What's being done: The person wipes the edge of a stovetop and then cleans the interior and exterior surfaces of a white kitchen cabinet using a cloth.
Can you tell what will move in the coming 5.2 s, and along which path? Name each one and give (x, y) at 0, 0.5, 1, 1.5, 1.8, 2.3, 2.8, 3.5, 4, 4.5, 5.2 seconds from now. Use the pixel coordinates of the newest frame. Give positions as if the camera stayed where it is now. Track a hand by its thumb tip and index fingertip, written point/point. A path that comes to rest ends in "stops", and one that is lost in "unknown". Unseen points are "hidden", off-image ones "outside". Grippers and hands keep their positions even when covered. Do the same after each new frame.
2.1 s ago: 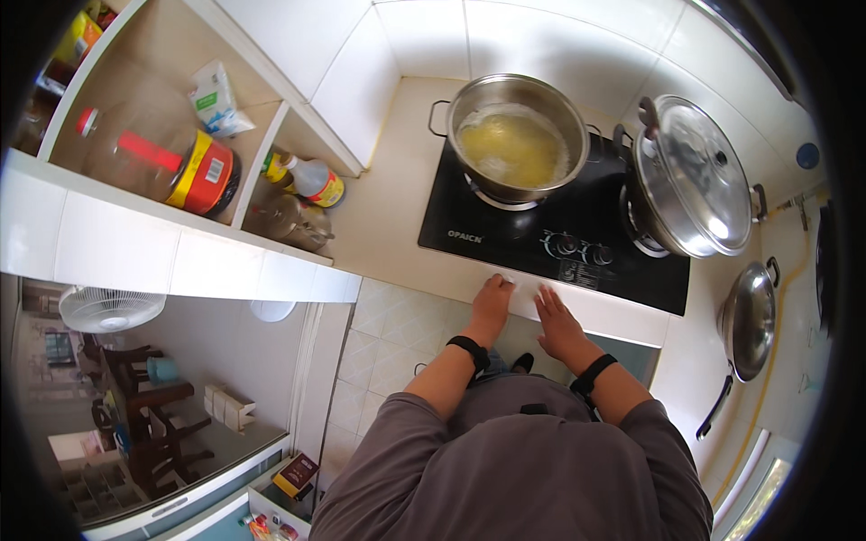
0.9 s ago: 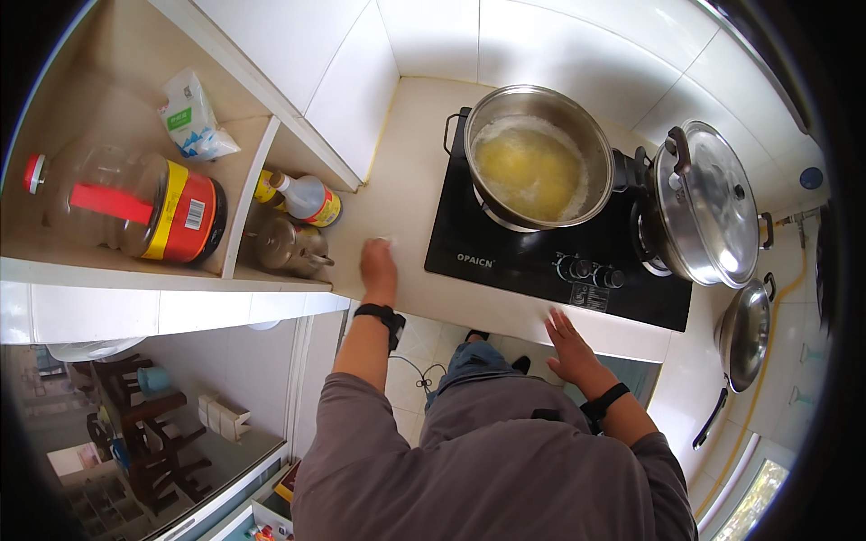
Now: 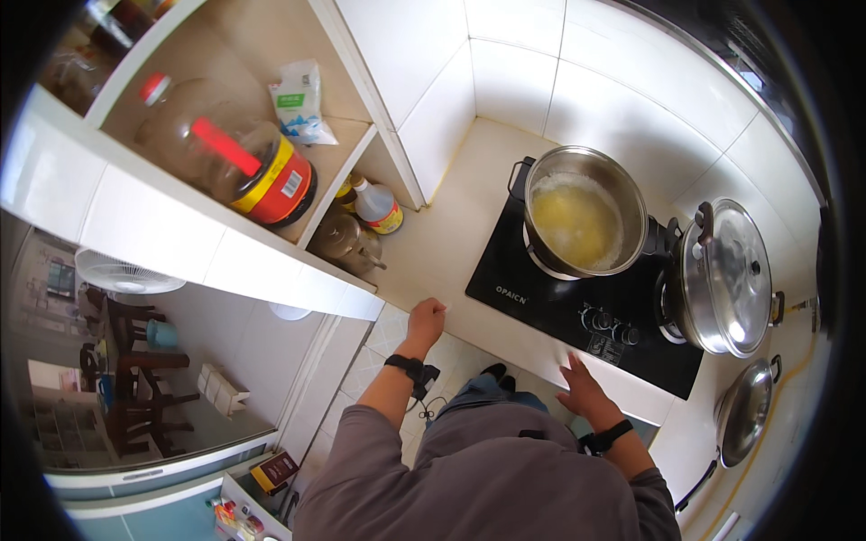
small crumpled white wipe: (423, 279) (413, 300) (334, 237) (335, 214) (334, 220) (344, 200) (364, 165) (345, 196) (374, 160) (353, 185) (382, 139)
left hand: (438, 309)/(440, 304) (408, 298)/(407, 295) (278, 257)/(268, 251) (284, 245)/(263, 245) (282, 246)/(262, 247) (281, 246)/(262, 247) (278, 248)/(261, 251) stops
right hand: (558, 396)/(562, 360) (425, 327)/(420, 290) (339, 242)/(345, 229) (333, 222)/(338, 213) (332, 227)/(335, 215) (342, 209)/(344, 195) (366, 172)/(367, 160) (351, 190)/(355, 185) (367, 168)/(371, 164) (360, 176)/(364, 173) (381, 144)/(384, 144)

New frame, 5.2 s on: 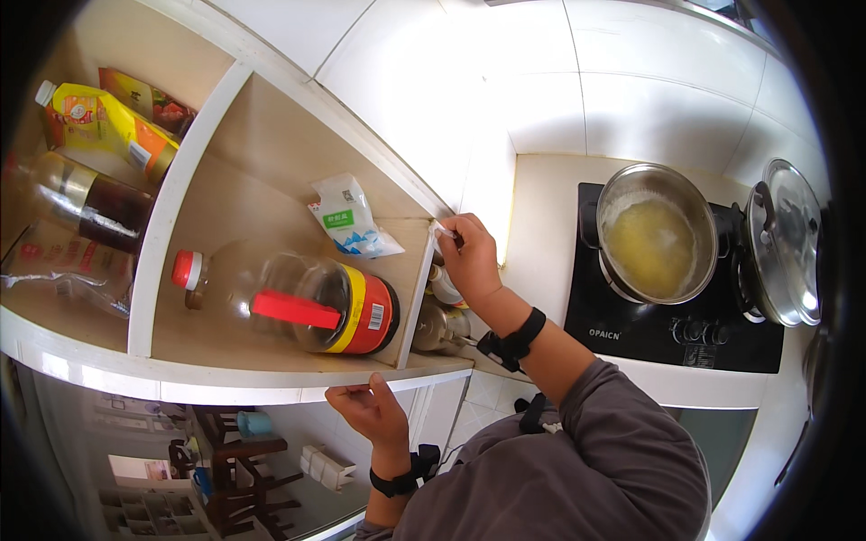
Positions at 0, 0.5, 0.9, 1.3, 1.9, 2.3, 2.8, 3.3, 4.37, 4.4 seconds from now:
small crumpled white wipe: (440, 230) (435, 245) (393, 342) (347, 409) (283, 357) (230, 357) (295, 366) (322, 371) (342, 365) (355, 370)
left hand: (374, 378)/(357, 381) (377, 374)/(362, 381) (382, 379)/(367, 382) (349, 404)/(327, 397) (288, 361)/(261, 359) (235, 365)/(205, 362) (294, 369)/(288, 370) (313, 381)/(305, 373) (356, 385)/(351, 376) (360, 385)/(353, 376)
right hand: (440, 236)/(444, 235) (438, 248)/(440, 246) (405, 336)/(398, 329) (368, 405)/(348, 400) (345, 375)/(324, 346) (342, 380)/(318, 348) (338, 383)/(317, 354) (344, 384)/(328, 360) (364, 383)/(353, 360) (371, 384)/(360, 361)

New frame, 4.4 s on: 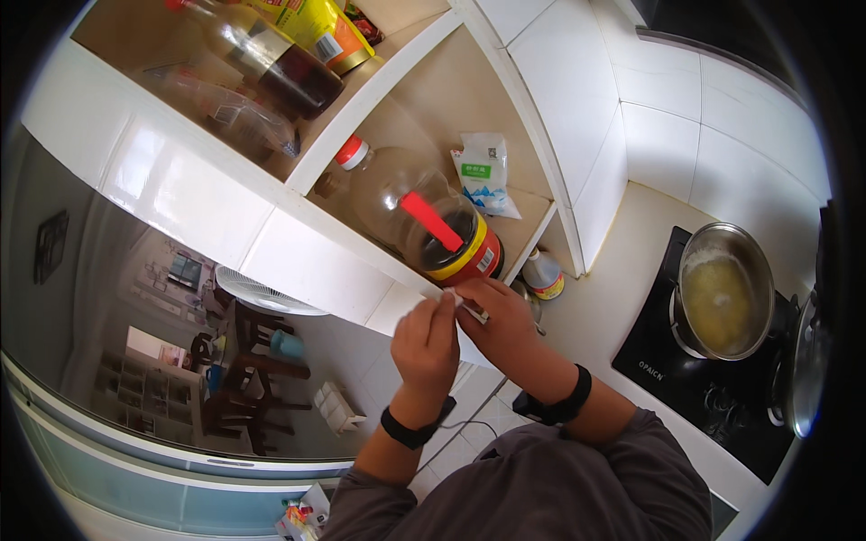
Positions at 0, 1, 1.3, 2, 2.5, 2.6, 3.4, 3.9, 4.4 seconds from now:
small crumpled white wipe: (453, 296) (462, 307) (448, 291) (447, 290) (429, 282) (423, 289) (446, 296) (459, 302) (502, 313)
left hand: (450, 312)/(451, 299) (424, 306)/(432, 303) (422, 304)/(432, 302) (423, 308)/(434, 301) (414, 308)/(430, 289) (408, 309)/(425, 287) (402, 293)/(417, 285) (407, 302)/(428, 288) (428, 330)/(449, 309)
right hand: (460, 315)/(459, 290) (465, 307)/(463, 291) (448, 296)/(447, 280) (452, 295)/(452, 279) (433, 286)/(433, 268) (433, 290)/(434, 272) (448, 300)/(453, 288) (465, 306)/(473, 296) (498, 314)/(504, 309)

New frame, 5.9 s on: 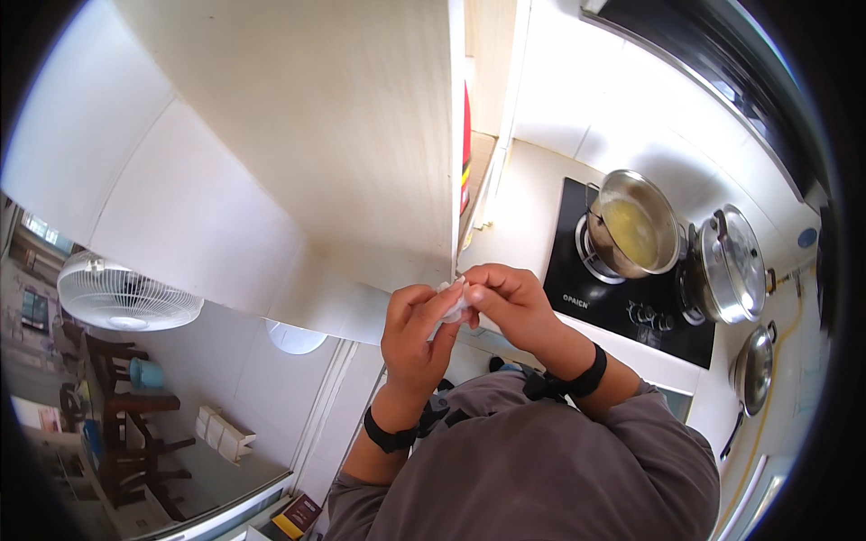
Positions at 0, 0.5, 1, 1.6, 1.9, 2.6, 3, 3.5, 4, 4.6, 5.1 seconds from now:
small crumpled white wipe: (452, 306) (445, 267) (430, 254) (444, 252) (432, 244) (460, 199) (459, 178) (460, 182) (462, 210) (456, 187) (440, 163)
left hand: (462, 314)/(454, 284) (443, 267)/(439, 256) (425, 258)/(418, 249) (433, 244)/(427, 237) (423, 238)/(416, 229) (446, 214)/(440, 202) (443, 198)/(439, 183) (447, 193)/(443, 178) (450, 213)/(446, 205) (452, 201)/(441, 187) (428, 176)/(421, 151)
right hand: (467, 293)/(458, 292) (457, 258)/(449, 234) (448, 268)/(449, 238) (451, 264)/(454, 238) (450, 267)/(452, 239) (453, 265)/(453, 239) (451, 264)/(455, 240) (455, 264)/(456, 240) (452, 264)/(453, 240) (453, 263)/(452, 239) (440, 233)/(453, 184)

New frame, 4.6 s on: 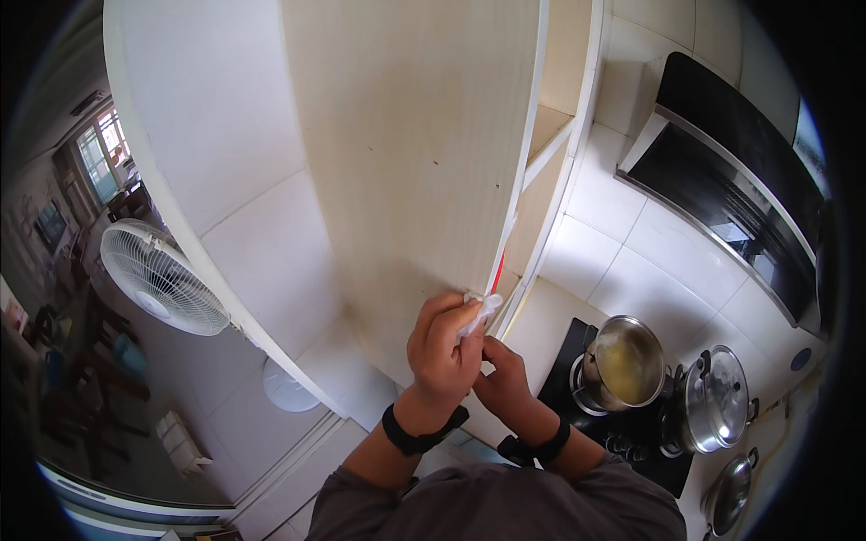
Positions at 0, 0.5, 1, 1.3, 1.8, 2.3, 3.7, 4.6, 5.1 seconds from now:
small crumpled white wipe: (482, 308) (477, 292) (470, 255) (475, 260) (440, 215) (464, 213) (470, 107) (442, 38) (456, 86)
left hand: (476, 317)/(473, 306) (467, 297)/(469, 282) (452, 264)/(460, 248) (448, 262)/(453, 245) (427, 227)/(435, 211) (439, 218)/(449, 200) (440, 108)/(453, 91) (414, 52)/(432, 31) (419, 80)/(445, 64)
right hand: (462, 364)/(467, 346) (461, 338)/(479, 306) (461, 334)/(479, 307) stops

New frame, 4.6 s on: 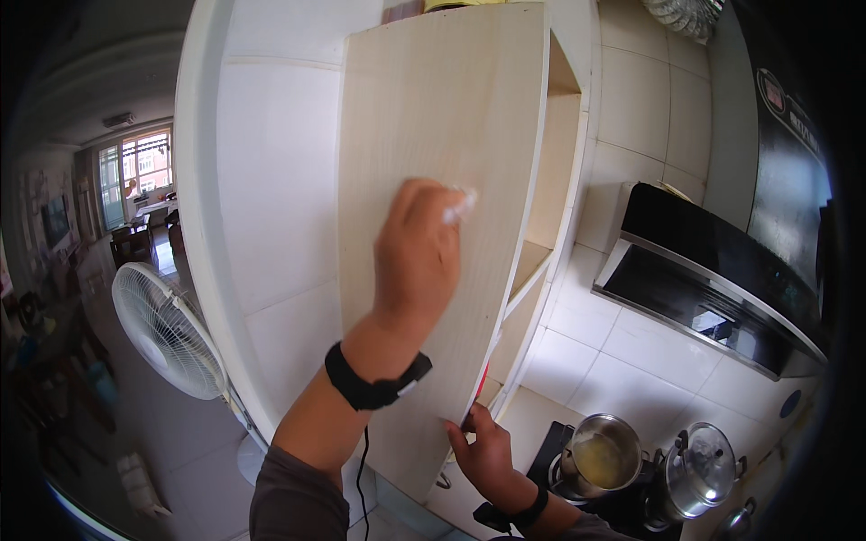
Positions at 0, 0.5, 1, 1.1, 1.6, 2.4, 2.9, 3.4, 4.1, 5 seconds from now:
small crumpled white wipe: (460, 206) (466, 244) (472, 267) (483, 251) (495, 254) (513, 272) (515, 267) (518, 241) (514, 131) (541, 73)
left hand: (439, 213)/(455, 201) (441, 236)/(461, 229) (444, 261)/(465, 250) (458, 256)/(478, 242) (472, 257)/(488, 246) (484, 268)/(504, 257) (486, 263)/(508, 252) (491, 247)/(509, 233) (497, 115)/(511, 106) (525, 72)/(538, 66)

